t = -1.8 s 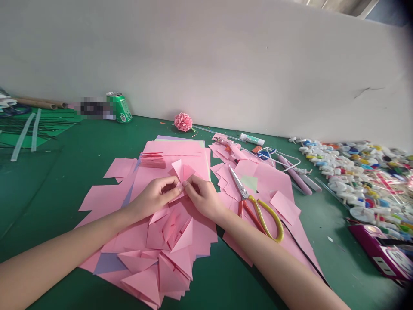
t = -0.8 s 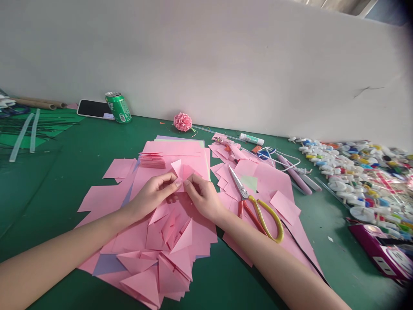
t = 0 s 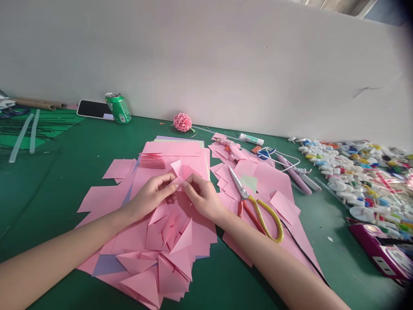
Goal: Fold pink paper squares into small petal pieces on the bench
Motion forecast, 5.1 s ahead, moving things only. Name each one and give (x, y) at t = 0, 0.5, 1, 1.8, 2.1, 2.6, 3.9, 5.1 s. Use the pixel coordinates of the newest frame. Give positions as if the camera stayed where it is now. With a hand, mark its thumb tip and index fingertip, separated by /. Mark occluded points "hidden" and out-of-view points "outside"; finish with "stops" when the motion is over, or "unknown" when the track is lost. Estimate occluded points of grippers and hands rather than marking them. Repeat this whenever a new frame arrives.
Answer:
folded pink paper piece: (180, 184) (180, 184) (181, 182) (180, 183) (180, 182) (180, 181) (180, 189) (184, 192)
right hand: (185, 183)/(188, 192) (184, 183)/(187, 191) (185, 181)/(188, 189) (185, 182)/(189, 191) (185, 182)/(188, 191) (184, 184)/(188, 193) (185, 183)/(187, 192) (195, 177)/(194, 178)

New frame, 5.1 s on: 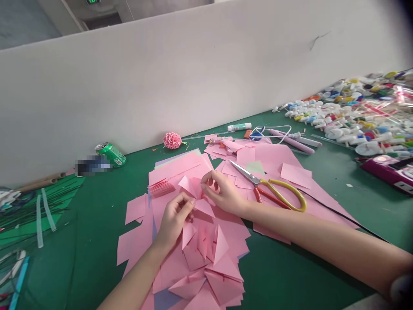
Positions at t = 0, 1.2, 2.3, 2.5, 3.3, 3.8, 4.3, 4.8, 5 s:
folded pink paper piece: (202, 205) (203, 207) (195, 199) (196, 199) (191, 198) (194, 202) (190, 198) stops
left hand: (195, 200)/(190, 211) (202, 206)/(198, 215) (189, 194)/(193, 199) (188, 194)/(193, 199) (188, 193)/(181, 183) (191, 195)/(190, 195) (184, 191)/(184, 198) (184, 191)/(188, 194) (184, 191)/(194, 196)
right hand: (205, 186)/(205, 188) (199, 195)/(194, 200) (200, 197)/(192, 191) (204, 191)/(194, 188) (206, 201)/(188, 195) (203, 196)/(194, 190) (207, 188)/(197, 183) (203, 198)/(191, 189) (205, 197)/(190, 187)

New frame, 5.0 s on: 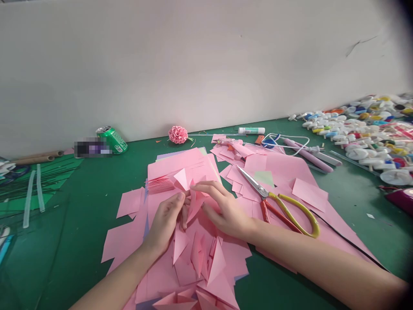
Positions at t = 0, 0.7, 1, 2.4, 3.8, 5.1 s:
left hand: (185, 194)/(194, 200) (188, 199)/(188, 208) (185, 196)/(185, 209) (188, 196)/(192, 207) (195, 204)/(198, 208) (197, 207)/(201, 206)
right hand: (207, 203)/(192, 190) (205, 208)/(197, 197) (197, 212)/(197, 204) (206, 196)/(201, 190) (204, 203)/(196, 195) (203, 203)/(195, 198)

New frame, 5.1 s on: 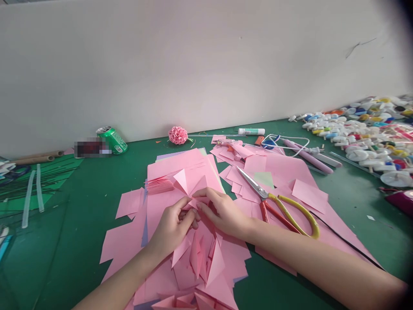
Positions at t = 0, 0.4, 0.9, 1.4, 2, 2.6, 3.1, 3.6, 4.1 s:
folded pink paper piece: (193, 204) (197, 201) (197, 196) (196, 200) (196, 194) (198, 195) (199, 195) (199, 196) (194, 198)
left hand: (196, 208)/(200, 206) (195, 202)/(197, 213) (195, 203)/(195, 196) (201, 207)/(197, 199) (195, 202)/(192, 187) (193, 201)/(194, 197) (194, 201)/(195, 195) (193, 202)/(195, 195) (192, 201)/(191, 198)
right hand: (202, 204)/(195, 199) (198, 207)/(197, 193) (199, 198)/(202, 188) (197, 200)/(202, 195) (198, 198)/(208, 199) (200, 189)/(206, 201) (203, 186)/(206, 198) (204, 186)/(205, 197) (196, 204)/(199, 203)

